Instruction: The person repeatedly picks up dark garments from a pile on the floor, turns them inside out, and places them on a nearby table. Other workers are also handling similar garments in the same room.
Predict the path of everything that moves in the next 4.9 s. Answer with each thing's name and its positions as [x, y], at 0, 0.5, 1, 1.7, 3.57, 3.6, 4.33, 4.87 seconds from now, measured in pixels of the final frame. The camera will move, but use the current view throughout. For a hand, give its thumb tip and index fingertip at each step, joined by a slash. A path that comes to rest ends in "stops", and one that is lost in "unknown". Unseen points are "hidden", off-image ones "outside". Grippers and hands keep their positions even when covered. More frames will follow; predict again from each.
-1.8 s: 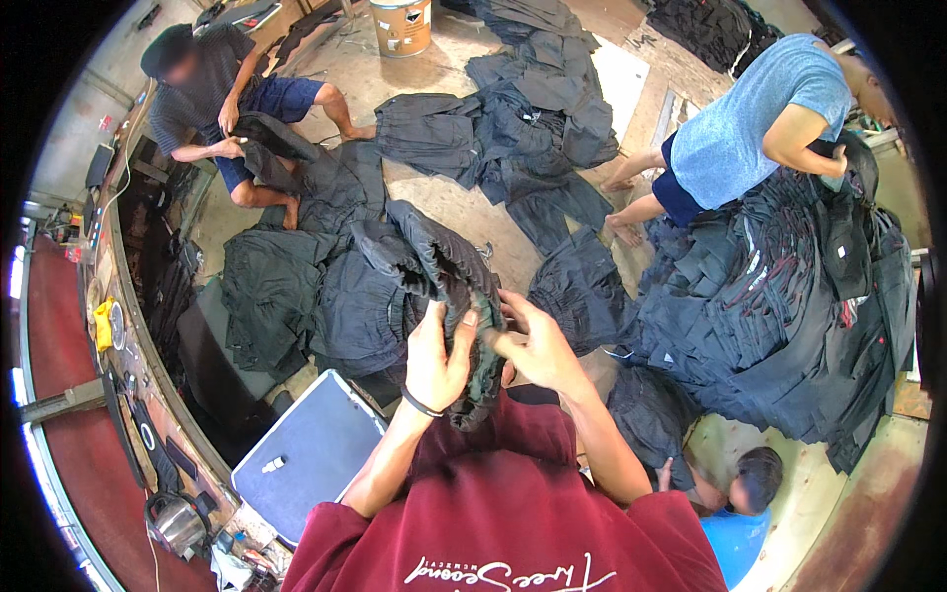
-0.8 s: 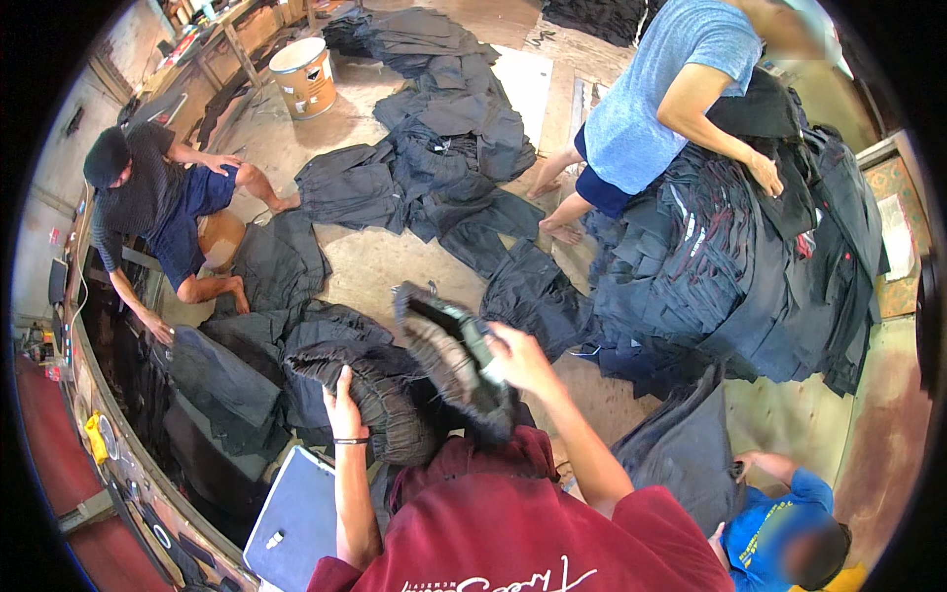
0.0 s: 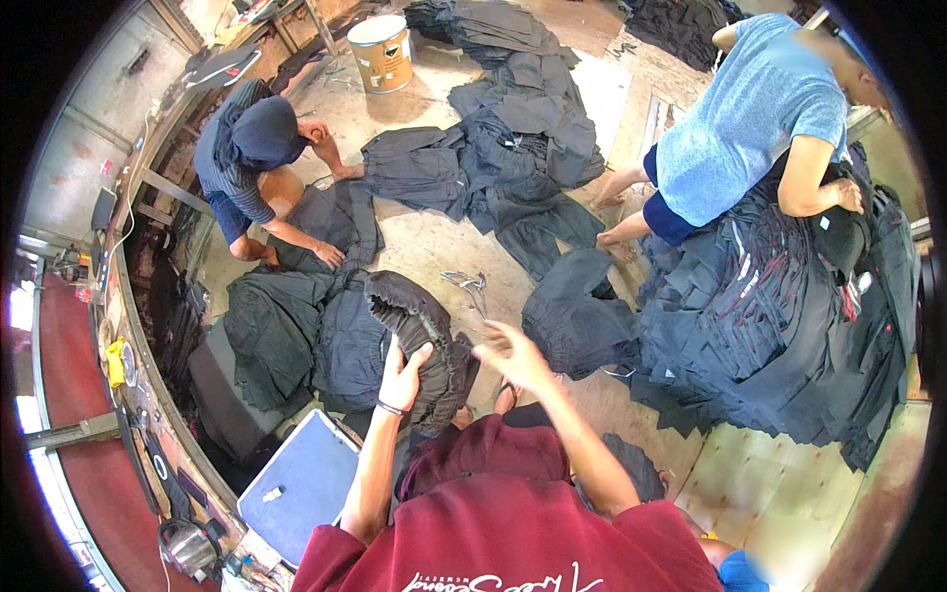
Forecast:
dark shorts with elastic waistband: [419, 340] [495, 325] [527, 337] [524, 379] [570, 309] stops
left hand: [428, 348]/[418, 320] [435, 362]/[449, 315] [474, 375]/[479, 331] [407, 385]/[410, 377] [453, 464]/[455, 467] [458, 468]/[461, 470] [425, 536]/[415, 551] [432, 535]/[427, 543]
right hand: [479, 357]/[488, 325] [533, 318]/[525, 310] [546, 331]/[543, 318] [545, 376]/[541, 362] [551, 341]/[551, 334] [552, 342]/[553, 336] [491, 365]/[490, 353] [474, 391]/[473, 377]

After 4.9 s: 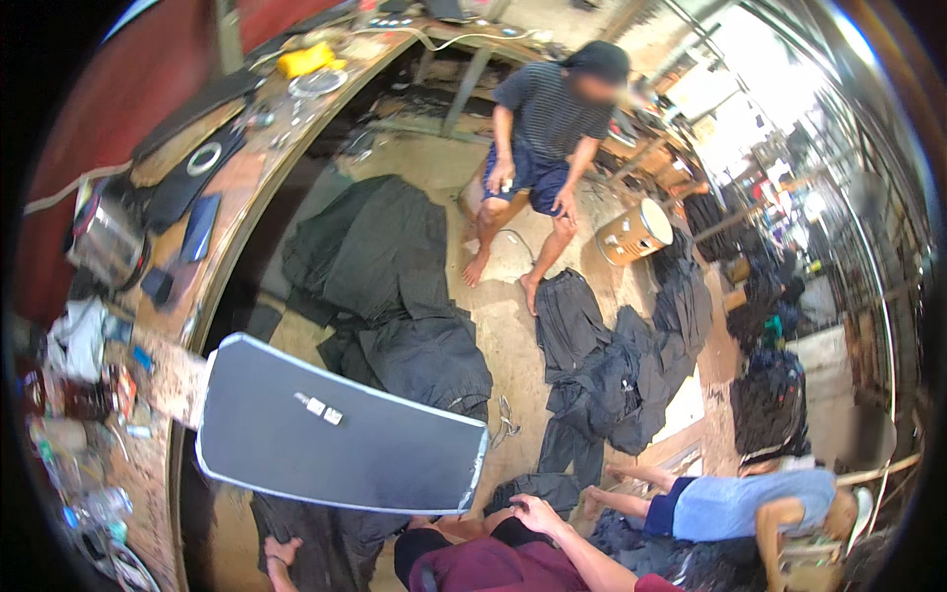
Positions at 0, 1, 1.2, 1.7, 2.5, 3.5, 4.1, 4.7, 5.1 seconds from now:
stack of dark shorts: [323, 545] [528, 516] [590, 486] [656, 464] [626, 442] [614, 449] [586, 455] [593, 455] [590, 462]
dark shorts with elastic waistband: hidden hidden hidden hidden [599, 492] [562, 470] [618, 551] outside outside
left hand: [296, 542]/[276, 537] [477, 535]/[471, 509] [556, 500]/[555, 477] [627, 483]/[624, 469] [619, 478]/[617, 477] [574, 456]/[575, 450] [576, 434]/[567, 429] [584, 448]/[582, 433] [587, 448]/[581, 437]
right hand: [512, 511]/[512, 500] [511, 537]/[509, 527] [560, 517]/[570, 491] [634, 501]/[657, 476] [638, 500]/[626, 486] [626, 481]/[601, 481] [641, 575]/[642, 573] outside outside

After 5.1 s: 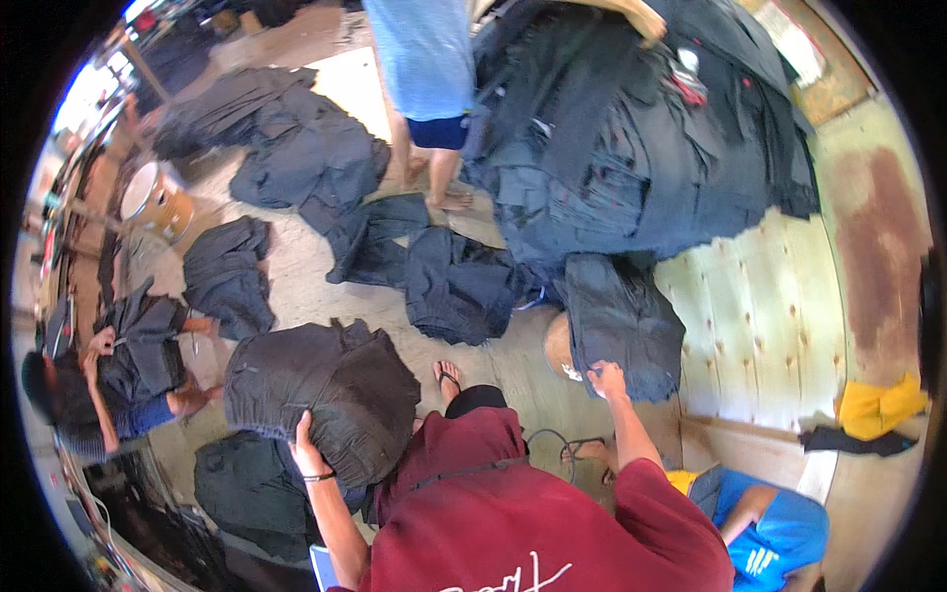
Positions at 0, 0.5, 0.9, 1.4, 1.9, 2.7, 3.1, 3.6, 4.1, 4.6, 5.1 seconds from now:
stack of dark shorts: [323, 397] [320, 408] [332, 403] [322, 421] [317, 435] [307, 401] [314, 416] [310, 425] [296, 417] [318, 440] [292, 433]
dark shorts with elastic waistband: [621, 326] [621, 326] [602, 314] [497, 277] [431, 296] [431, 296] [431, 296] [431, 296] hidden hidden hidden
dark shorts with elastic waistband: hidden hidden hidden hidden hidden hidden [326, 372] [315, 404] [393, 273] [426, 293] [384, 321]
left hand: [306, 414]/[301, 406] [299, 428]/[294, 417] [309, 425]/[306, 415] [319, 437]/[308, 436] [328, 438]/[321, 433] [323, 408]/[312, 397] [313, 410]/[320, 406] [313, 415]/[315, 406] [298, 427]/[291, 420] [312, 444]/[307, 439] [297, 421]/[293, 415]
right hand: [590, 375]/[594, 370] [614, 386]/[616, 376] [624, 307]/[615, 286] [536, 247]/[507, 233] [367, 400]/[354, 367] [340, 374]/[330, 362] [363, 371]/[347, 364] [328, 386]/[342, 376] [445, 221]/[437, 211] [429, 327]/[433, 317] [325, 380]/[317, 366]

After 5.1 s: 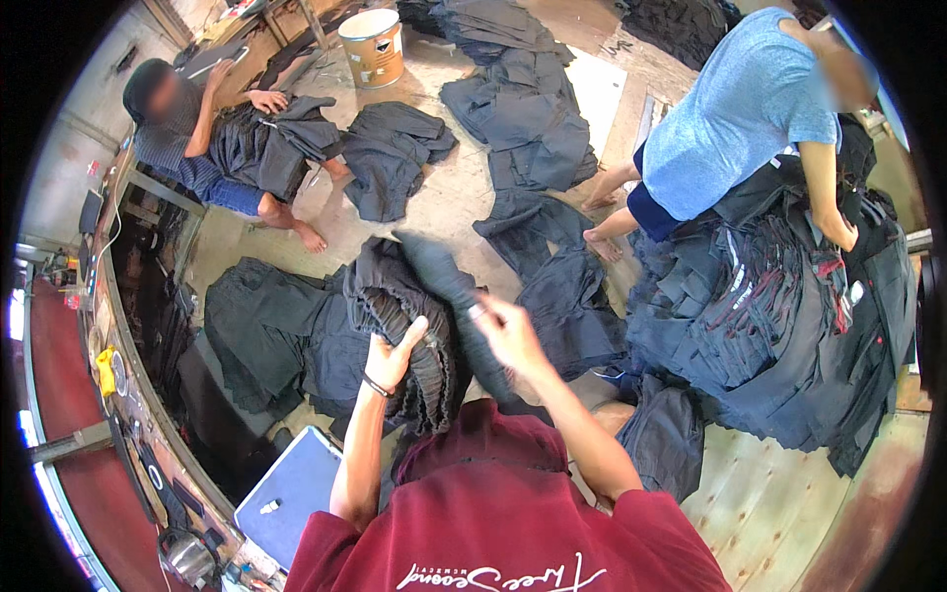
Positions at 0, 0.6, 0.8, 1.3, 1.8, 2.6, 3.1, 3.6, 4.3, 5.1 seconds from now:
stack of dark shorts: [404, 329] [434, 327] [413, 333] [431, 340] [422, 337] [428, 331] [436, 332] [445, 344] [427, 342] [388, 320]
dark shorts with elastic waistband: [466, 318] [487, 289] [504, 339] [585, 322] [568, 314] [568, 314] [568, 314] [568, 314] hidden hidden
dark shorts with elastic waistband: hidden hidden hidden hidden hidden [472, 337] [478, 340] [480, 337] [576, 315] [584, 314]
left hand: [420, 323]/[417, 315] [453, 326]/[448, 319] [445, 324]/[442, 322] [438, 342]/[436, 334] [438, 331]/[440, 326] [456, 335]/[449, 325] [461, 342]/[452, 327] [423, 323]/[431, 322] [422, 340]/[421, 333] [423, 327]/[419, 313]
right hand: [474, 313]/[472, 295] [471, 329]/[466, 299] [552, 315]/[540, 291] [616, 312]/[612, 295] [460, 351]/[465, 313] [499, 387]/[499, 346] [486, 401]/[503, 353] [506, 329]/[503, 299] [604, 326]/[604, 303] [511, 286]/[508, 273]

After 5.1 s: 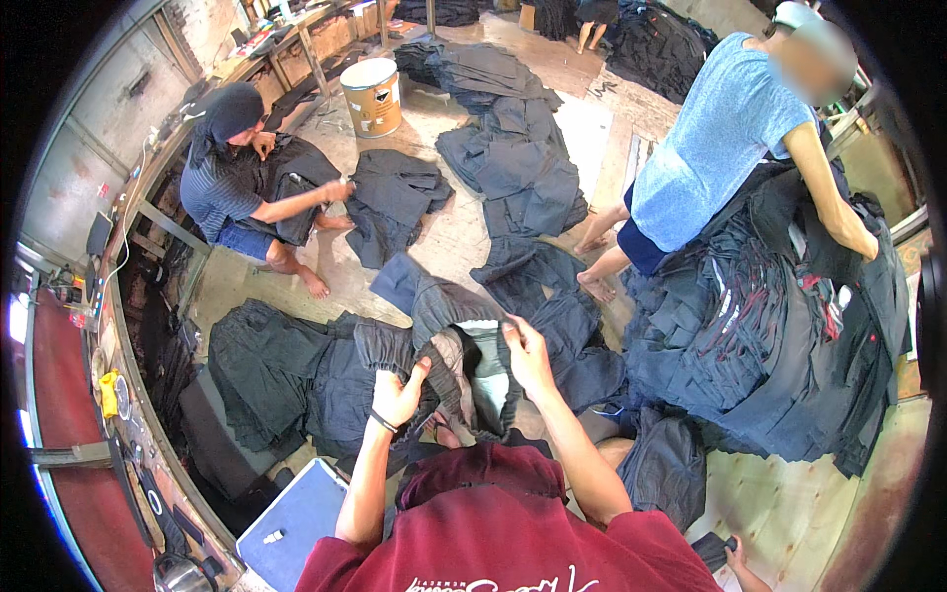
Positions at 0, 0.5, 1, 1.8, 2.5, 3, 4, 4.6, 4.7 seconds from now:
stack of dark shorts: [392, 358] [391, 355] [396, 369] [421, 386] [455, 344] [471, 339] [553, 349] stops
dark shorts with elastic waistband: [471, 355] [475, 350] [469, 353] [571, 348] [574, 346] [574, 346] hidden hidden hidden
left hand: [425, 364]/[421, 352] [430, 380]/[418, 351] [443, 370]/[432, 353] [427, 377]/[424, 378] [444, 343]/[422, 306] [476, 366]/[449, 315] [441, 453]/[436, 458] [462, 537]/[464, 545] [458, 542]/[459, 551]
right hand: [505, 325]/[502, 314] [524, 303]/[531, 324] [499, 315]/[502, 325] [592, 339]/[598, 330] [499, 332]/[498, 326] [511, 336]/[502, 334] [545, 407]/[550, 399] [512, 379]/[513, 372] [509, 380]/[510, 373]

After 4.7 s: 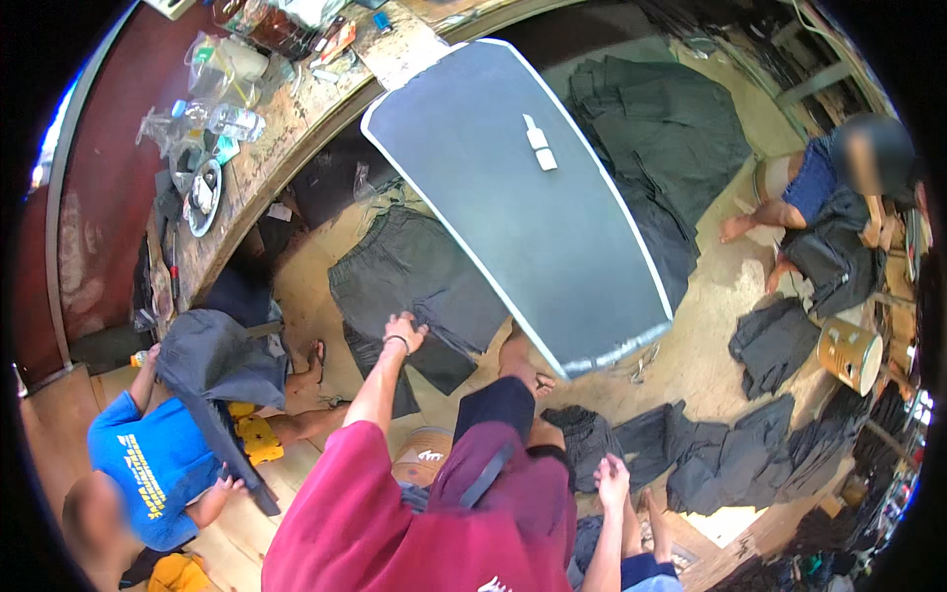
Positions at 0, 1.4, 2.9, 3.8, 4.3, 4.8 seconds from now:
bundle of dark shorts with cloth tie: [414, 284] [435, 300] [647, 527] [631, 444] [623, 433] [649, 495]
left hand: [426, 328]/[411, 320] [405, 297]/[399, 306] [618, 551]/[639, 542] [628, 439]/[665, 418] [621, 439]/[617, 389] [660, 486]/[678, 490]
right hand: [603, 459]/[606, 455] [575, 483]/[578, 480] [625, 547]/[635, 534] [635, 468]/[629, 450] [632, 463]/[626, 451] [647, 498]/[649, 492]

